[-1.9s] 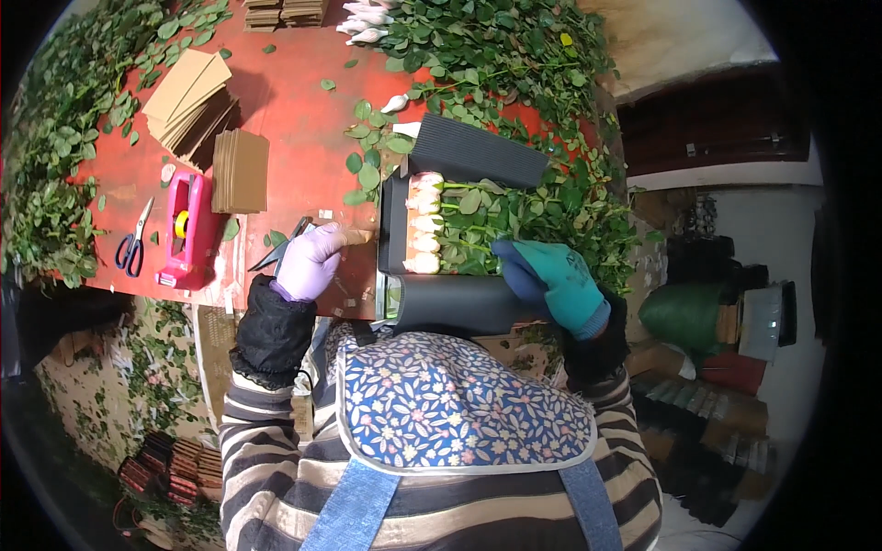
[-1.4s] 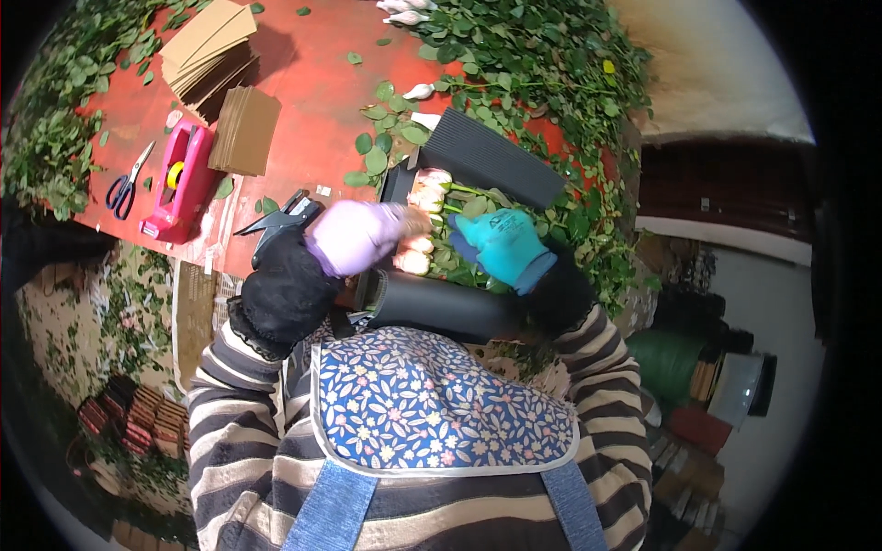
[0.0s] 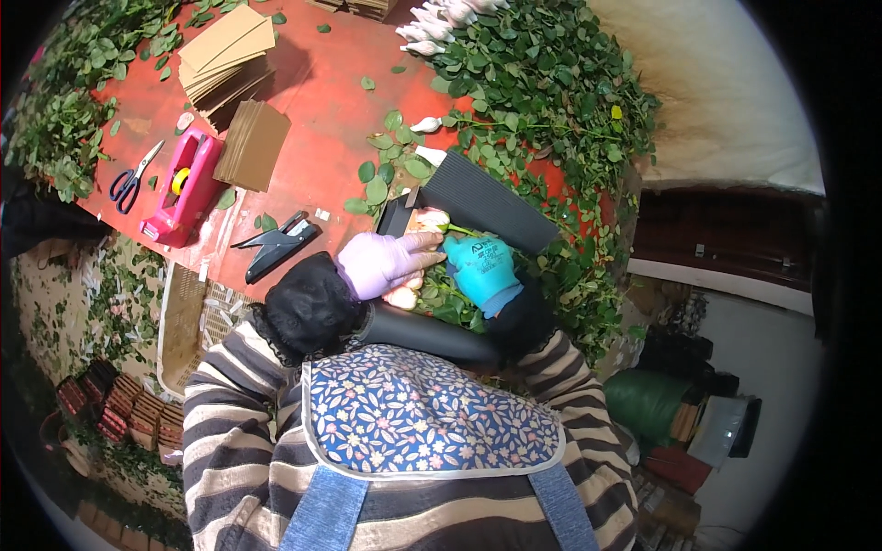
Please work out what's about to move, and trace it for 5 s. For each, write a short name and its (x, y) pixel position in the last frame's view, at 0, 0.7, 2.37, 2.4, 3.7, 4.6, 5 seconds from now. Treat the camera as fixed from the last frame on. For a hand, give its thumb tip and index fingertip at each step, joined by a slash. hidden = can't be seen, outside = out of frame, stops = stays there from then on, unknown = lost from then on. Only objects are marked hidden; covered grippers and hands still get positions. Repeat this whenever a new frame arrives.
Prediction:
black corrugated sheet: hidden hidden (414, 253) (416, 252) (453, 271) (432, 263) (441, 267)
brown cardboard rectangle: (259, 147) (259, 147) (259, 147) (259, 147) (259, 147) (246, 148) (408, 246)
left hand: (408, 276)/(433, 259) (401, 273)/(428, 259) (401, 235)/(418, 219) (401, 236)/(418, 219) (408, 306)/(426, 279) (239, 143)/(230, 137) (377, 237)/(376, 226)
right hand: (451, 257)/(452, 250) (447, 238)/(451, 229) (547, 309)/(559, 264) (528, 315)/(550, 264) (439, 267)/(445, 228) (425, 266)/(440, 221) (441, 270)/(440, 236)

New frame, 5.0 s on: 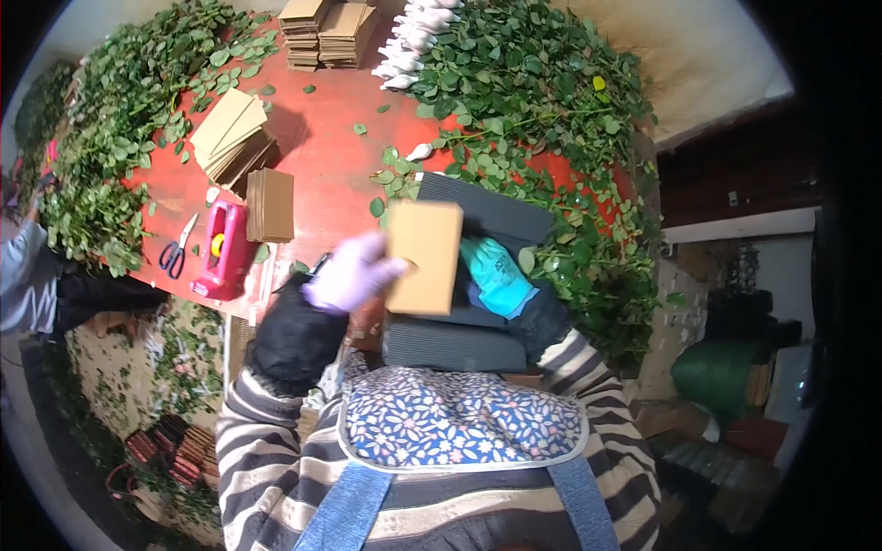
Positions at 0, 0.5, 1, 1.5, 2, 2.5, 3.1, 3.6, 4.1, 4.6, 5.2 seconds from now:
brown cardboard rectangle: (422, 258) (445, 273) (436, 272) (435, 272) (447, 257) (440, 267) stops
leafy rose with white bud net: hidden hidden hidden hidden hidden hidden hidden hidden (475, 154) (501, 111) (496, 109)
leafy rose with white bud net: (513, 152) (513, 152) (513, 152) (513, 152) (513, 152) (513, 152) (504, 148) (488, 156) stops
left hand: (396, 257)/(394, 248) (439, 272)/(427, 276) (415, 266)/(402, 260) (411, 267)/(400, 258) (421, 290)/(432, 236) (431, 276)/(431, 250) (406, 291)/(428, 256) (402, 297)/(417, 261) (405, 299)/(422, 263) (398, 299)/(415, 264) (427, 285)/(427, 260)
right hand: (466, 278)/(457, 246) (492, 275)/(482, 247) (441, 309)/(440, 257) (436, 311)/(436, 258) (436, 296)/(442, 250) (467, 348)/(463, 321) (495, 154)/(499, 153) (484, 112)/(486, 101) (491, 139)/(492, 140) (538, 108)/(533, 99) (694, 206)/(693, 188)

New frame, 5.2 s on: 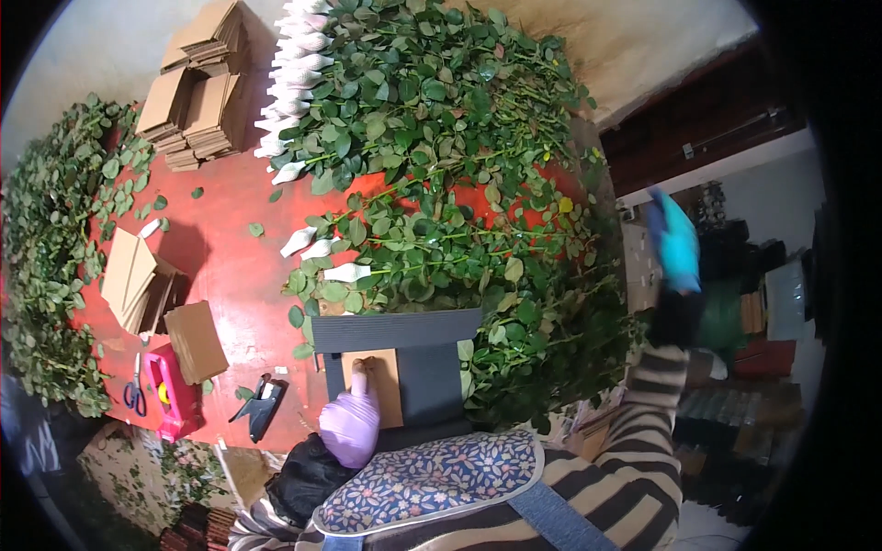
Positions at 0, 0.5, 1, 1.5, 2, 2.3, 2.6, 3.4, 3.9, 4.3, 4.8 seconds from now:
leafy rose with white bud net: (402, 220) (383, 195) (386, 166) (378, 159) hidden hidden hidden hidden hidden hidden hidden
large bunch of netted roses: hidden hidden hidden (399, 132) (386, 133) (393, 132) (397, 172) (420, 128) (432, 101) (429, 109) (414, 175)
right hand: (657, 218)/(653, 195) (382, 190)/(380, 189) (386, 170)/(381, 163) (372, 168)/(362, 156) (375, 141)/(376, 139) (369, 139)/(370, 141) (382, 183)/(384, 186) (419, 114)/(419, 115) (444, 87)/(442, 87) (451, 85)/(447, 83) (432, 227)/(426, 222)

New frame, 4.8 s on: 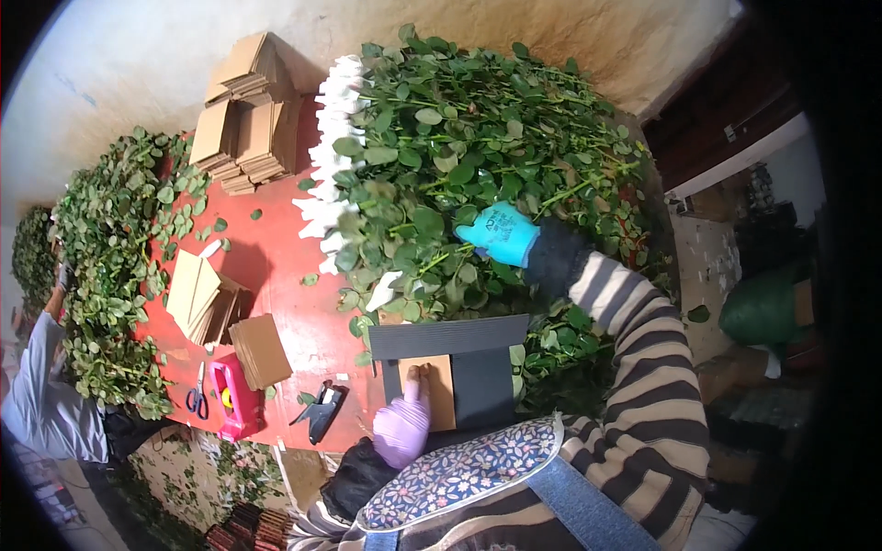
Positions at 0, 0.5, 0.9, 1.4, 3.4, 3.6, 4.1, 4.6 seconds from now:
pair of white-netted roses: (482, 251) (504, 221) (511, 381) (497, 401) (504, 420) stops
leafy rose with white bud net: hidden hidden hidden hidden hidden (466, 248) (447, 235) (624, 104)
left hand: (410, 402)/(416, 369) (409, 400)/(415, 366) (413, 381)/(413, 369) (398, 380)/(413, 359) (424, 425)/(435, 412) (435, 436)/(440, 422) stops
right hand: (482, 236)/(477, 231) (574, 229)/(557, 189) (556, 375)/(546, 369) (535, 388)/(522, 377) (561, 144)/(541, 129) (656, 113)/(639, 100) (427, 236)/(434, 227) (647, 92)/(613, 45)

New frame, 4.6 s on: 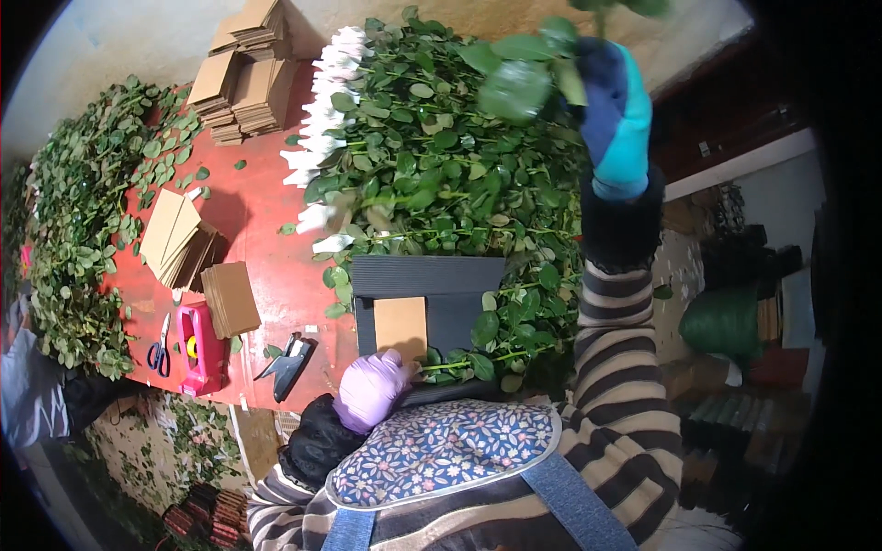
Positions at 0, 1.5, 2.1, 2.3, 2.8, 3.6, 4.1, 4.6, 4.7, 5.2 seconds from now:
leafy rose with white bud net: (586, 76) (616, 119) (736, 203) (755, 180) (480, 339) (477, 346) stops
leafy rose with white bud net: hidden (409, 211) (409, 211) (409, 211) (409, 211) (409, 142) (524, 273) (473, 324) (470, 331) (448, 336)
left hand: (407, 379)/(412, 365) (411, 367)/(414, 356) (406, 369)/(409, 359) (407, 370)/(410, 360) (406, 368)/(422, 339) (419, 368)/(422, 356) (417, 356)/(409, 346) (412, 368)/(423, 346) (410, 367)/(421, 333) (411, 367)/(417, 329)
right hand: (603, 66)/(581, 33) (623, 112)/(617, 98) (782, 184)/(775, 140) (789, 185)/(776, 138) (489, 344)/(495, 338) (358, 147)/(365, 146) (502, 238)/(478, 200) (443, 335)/(442, 325) (445, 339)/(440, 329) (363, 199)/(369, 182)

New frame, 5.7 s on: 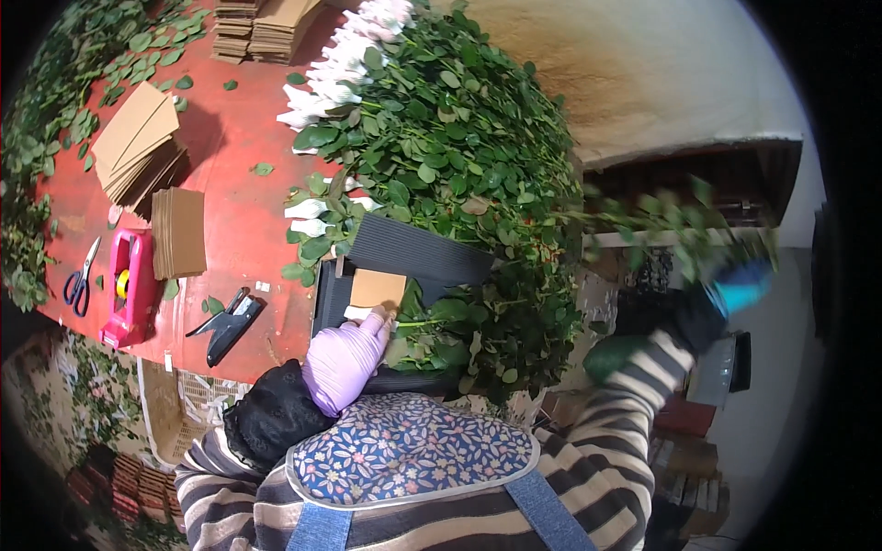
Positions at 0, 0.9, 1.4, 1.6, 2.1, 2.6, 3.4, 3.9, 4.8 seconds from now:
leafy rose with white bud net: (696, 234) (420, 174) (403, 157) hidden hidden hidden hidden hidden hidden
leafy rose with white bud net: hidden hidden (422, 229) (461, 162) (462, 308) (459, 315) (463, 328) stops
leafy rose with white bud net: hidden hidden hidden hidden hidden hidden hidden (598, 134) (449, 313)
left hand: (384, 337)/(383, 316) (366, 371)/(385, 317) (368, 355)/(386, 309) (370, 357)/(390, 308) (357, 358)/(374, 314) (358, 365)/(387, 308) (356, 359)/(377, 321) (360, 358)/(382, 321) (338, 365)/(375, 317)
right hand: (764, 262)/(761, 239) (396, 176)/(401, 172) (415, 218)/(412, 212) (471, 177)/(468, 172) (497, 304)/(486, 301) (486, 319)/(478, 314) (447, 147)/(445, 134) (593, 140)/(582, 128) (449, 312)/(452, 286)

